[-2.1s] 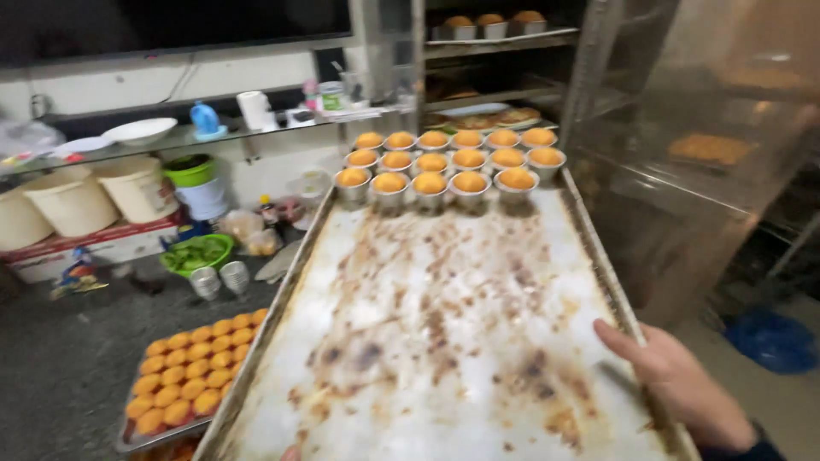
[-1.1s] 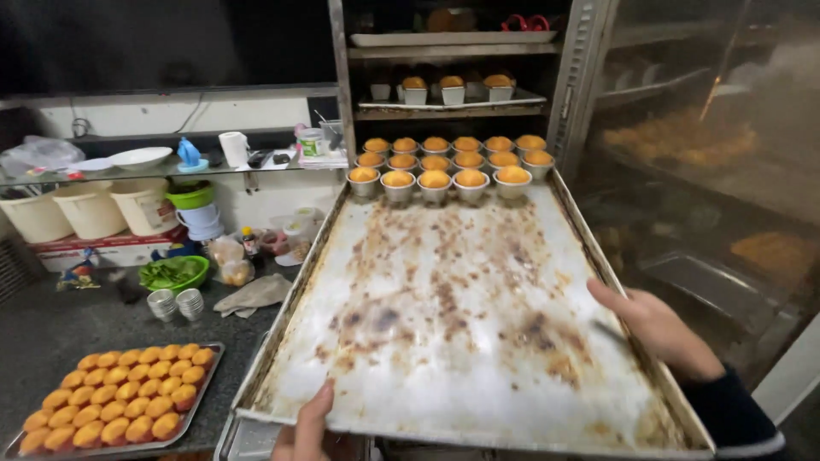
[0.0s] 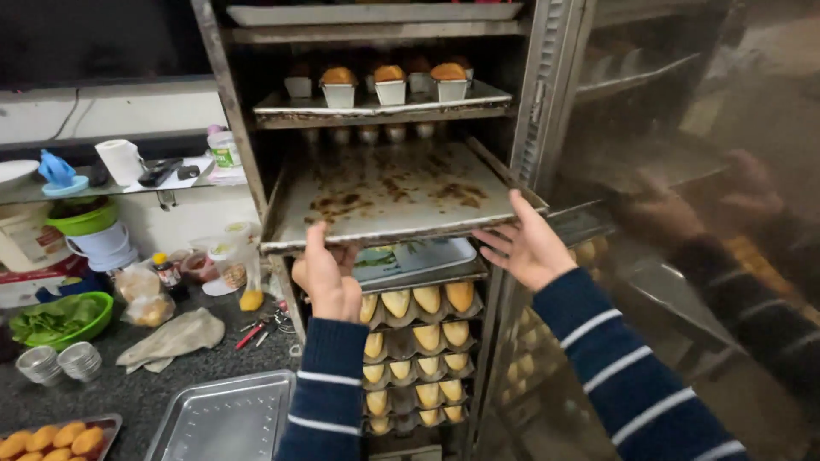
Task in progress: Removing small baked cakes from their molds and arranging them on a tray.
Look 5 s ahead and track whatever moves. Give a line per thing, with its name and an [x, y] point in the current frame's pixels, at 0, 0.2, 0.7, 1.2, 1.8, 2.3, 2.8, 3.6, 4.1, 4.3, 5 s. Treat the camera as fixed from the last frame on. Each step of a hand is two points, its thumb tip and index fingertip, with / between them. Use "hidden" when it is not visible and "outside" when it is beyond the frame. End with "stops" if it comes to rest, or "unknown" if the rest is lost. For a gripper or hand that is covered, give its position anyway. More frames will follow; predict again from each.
large stained baking sheet with round cake molds: [391, 183] [387, 174] [387, 166] [389, 164] [403, 158] [403, 158] [403, 158] hidden hidden hidden hidden
baking sheet of rectangular loaf molds: [382, 100] [382, 100] [382, 100] [382, 100] [382, 100] [376, 103] [393, 122] [323, 383] outside outside outside
loaf cake in metal mold: [338, 87] [338, 87] [338, 87] [338, 87] [338, 87] [338, 87] [327, 108] outside hidden hidden outside
loaf cake in metal mold: [450, 82] [450, 82] [450, 82] [450, 82] [450, 82] [450, 82] [475, 103] outside outside outside outside
loaf cake in metal mold: [389, 85] [389, 85] [389, 85] [389, 85] [389, 85] [389, 85] [397, 103] outside hidden hidden outside
loaf cake in metal mold: hidden hidden hidden hidden hidden hidden [475, 79] [368, 219] [225, 407] outside outside
loaf cake in metal mold: hidden hidden hidden hidden hidden hidden [370, 81] [338, 255] outside outside outside
loaf cake in metal mold: hidden hidden hidden hidden hidden hidden [425, 85] [472, 267] outside outside outside
left hand: [325, 221]/[328, 238] [323, 201]/[322, 217] [323, 166]/[318, 204] [322, 161]/[321, 197] [346, 91]/[352, 125] [351, 110]/[343, 117] [354, 155]/[342, 162] outside unknown
right hand: [517, 186]/[499, 213] [491, 178]/[492, 196] [474, 161]/[479, 183] [471, 157]/[469, 188] [455, 181]/[444, 203] [500, 187]/[483, 206] [545, 142]/[504, 163] unknown

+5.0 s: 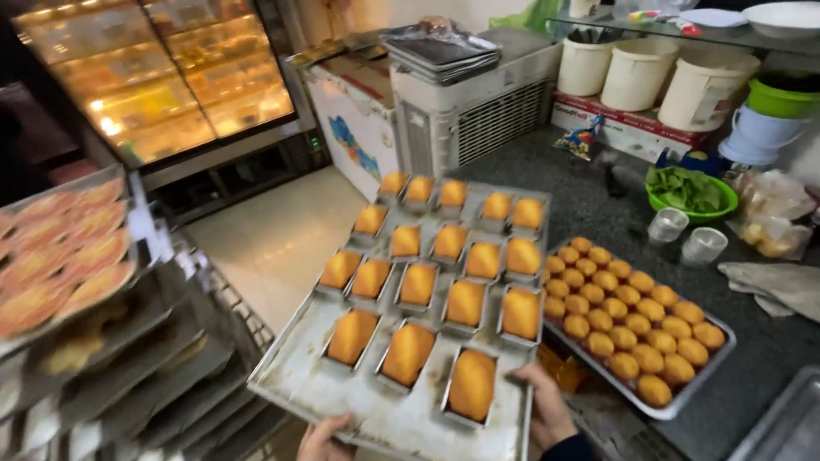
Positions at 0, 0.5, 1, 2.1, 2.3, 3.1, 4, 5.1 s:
baking sheet of rectangular loaf molds: [423, 301] [420, 251] [443, 213] [448, 197] stops
steel tray of small round cakes: [628, 320] [628, 320] [628, 320] [593, 316] [593, 300] [454, 157] [273, 150] [352, 74]
loaf cake in metal mold: [350, 338] [367, 266] [398, 216] [410, 205] [410, 205] [410, 205] hidden hidden
loaf cake in metal mold: [470, 385] [436, 310] [441, 259] [441, 241] stops
loaf cake in metal mold: [407, 355] [398, 282] [419, 231] [426, 215] stops
loaf cake in metal mold: [520, 314] [488, 277] [494, 244] [487, 229] stops
loaf cake in metal mold: [416, 286] [418, 238] [443, 200] [454, 191] stops
loaf cake in metal mold: [464, 303] [450, 261] [466, 227] [467, 214] stops
left hand: [346, 414]/[338, 391] [352, 312]/[350, 314] [381, 260]/[386, 251] [510, 262]/[510, 260] [521, 262]/[515, 288] [405, 169]/[423, 193] [201, 168]/[218, 179] [318, 67]/[324, 83]
right hand: [512, 374]/[508, 366] [469, 315]/[467, 309] [469, 274]/[472, 270] [718, 424]/[689, 424] [597, 335]/[613, 306] [434, 118]/[403, 134] [355, 134]/[349, 154] [392, 77]/[390, 92]

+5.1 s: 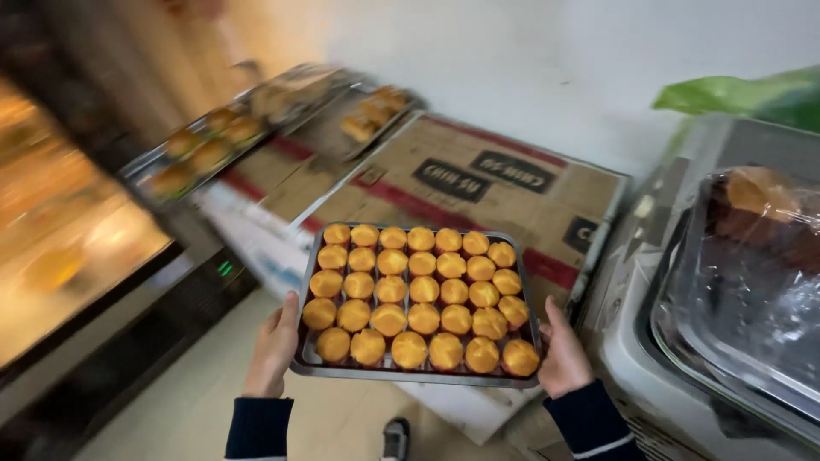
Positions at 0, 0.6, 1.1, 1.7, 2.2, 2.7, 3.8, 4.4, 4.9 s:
steel tray of small round cakes: [420, 301] [426, 175] [422, 161] [422, 161] [422, 161] [422, 161] [422, 161] [422, 161] hidden
clear plastic wrap: [762, 275] [762, 275] [762, 275] [762, 275] [739, 239] [736, 235] [803, 120] outside hidden
left hand: [292, 293]/[306, 311] [362, 149]/[356, 166] unknown
right hand: [551, 298]/[519, 310] [499, 181]/[487, 197] [429, 235]/[428, 232] outside outside outside outside outside unknown

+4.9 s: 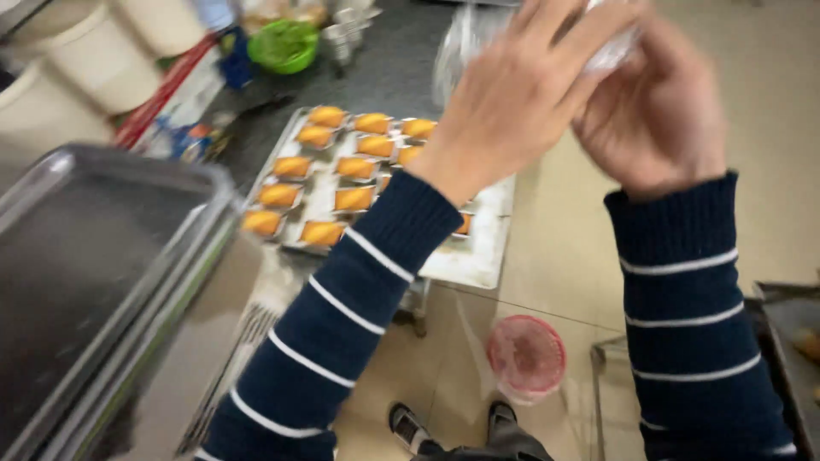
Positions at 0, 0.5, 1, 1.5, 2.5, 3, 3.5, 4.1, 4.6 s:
clear plastic wrap: [564, 38] [651, 233] [570, 298] hidden hidden hidden hidden hidden hidden
loaf cake in metal mold: hidden [452, 214] [452, 214] [452, 214] [452, 214] [445, 228] [475, 184] outside outside
loaf cake in metal mold: [471, 152] [471, 152] [471, 152] [471, 152] [471, 152] [462, 150] [479, 89] outside outside
left hand: [610, 55]/[628, 7] [675, 234]/[667, 230] [571, 304]/[572, 287] [551, 322]/[544, 311] [485, 219]/[451, 224] [463, 220]/[435, 244] [489, 177]/[475, 195] outside outside
right hand: [618, 18]/[598, 18] [658, 223]/[625, 222] [649, 261]/[648, 273] [642, 213]/[639, 226] [498, 163]/[475, 135] [477, 175]/[448, 137] [496, 106]/[466, 81] outside outside

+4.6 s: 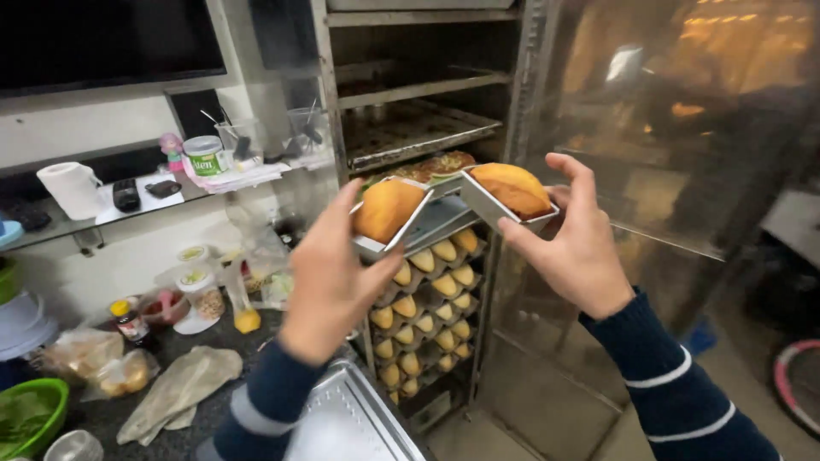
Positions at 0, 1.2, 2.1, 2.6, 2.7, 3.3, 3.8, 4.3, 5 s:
loaf cake in metal mold: [388, 214] [381, 119] hidden hidden hidden hidden hidden hidden [374, 110]
loaf cake in metal mold: [509, 195] [411, 117] hidden hidden hidden hidden hidden hidden hidden
loaf cake in metal mold: outside outside outside outside outside outside outside outside [463, 287]
loaf cake in metal mold: outside outside outside outside outside outside outside outside [583, 276]
left hand: [403, 253]/[359, 180] [409, 137]/[385, 137] [356, 308]/[333, 266] outside unknown
right hand: [504, 226]/[546, 162] [418, 136]/[426, 126] [336, 277]/[318, 256] outside outside outside outside outside [577, 300]/[620, 238]

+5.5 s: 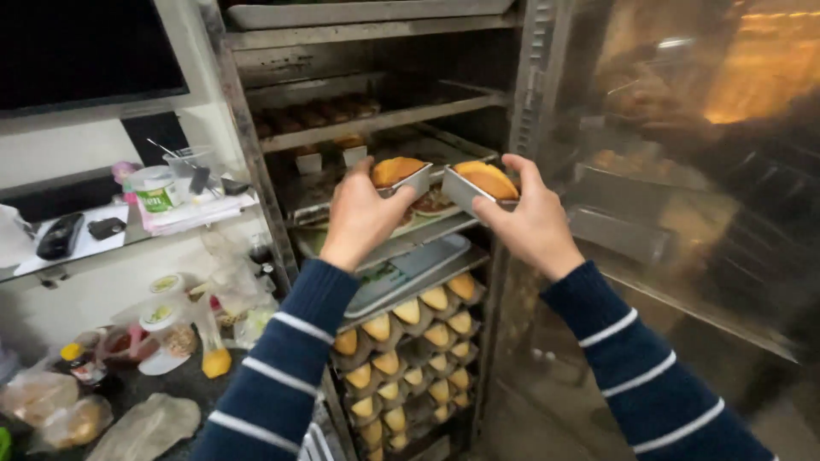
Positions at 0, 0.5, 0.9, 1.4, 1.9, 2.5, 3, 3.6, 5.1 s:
loaf cake in metal mold: [400, 177] [391, 149] [398, 145] [383, 129] stops
loaf cake in metal mold: [482, 186] [439, 137] [442, 136] [403, 123] stops
loaf cake in metal mold: outside outside outside outside outside outside outside outside [262, 422]
loaf cake in metal mold: outside outside outside outside outside outside outside outside [468, 412]
left hand: [412, 195]/[380, 163] [407, 159]/[378, 156] [428, 158]/[405, 171] [425, 163]/[408, 168] outside outside unknown
right hand: [474, 202]/[506, 160] [435, 151]/[453, 123] [439, 160]/[450, 160] [425, 156]/[426, 151] [238, 425]/[225, 410] outside outside outside outside/[562, 381]

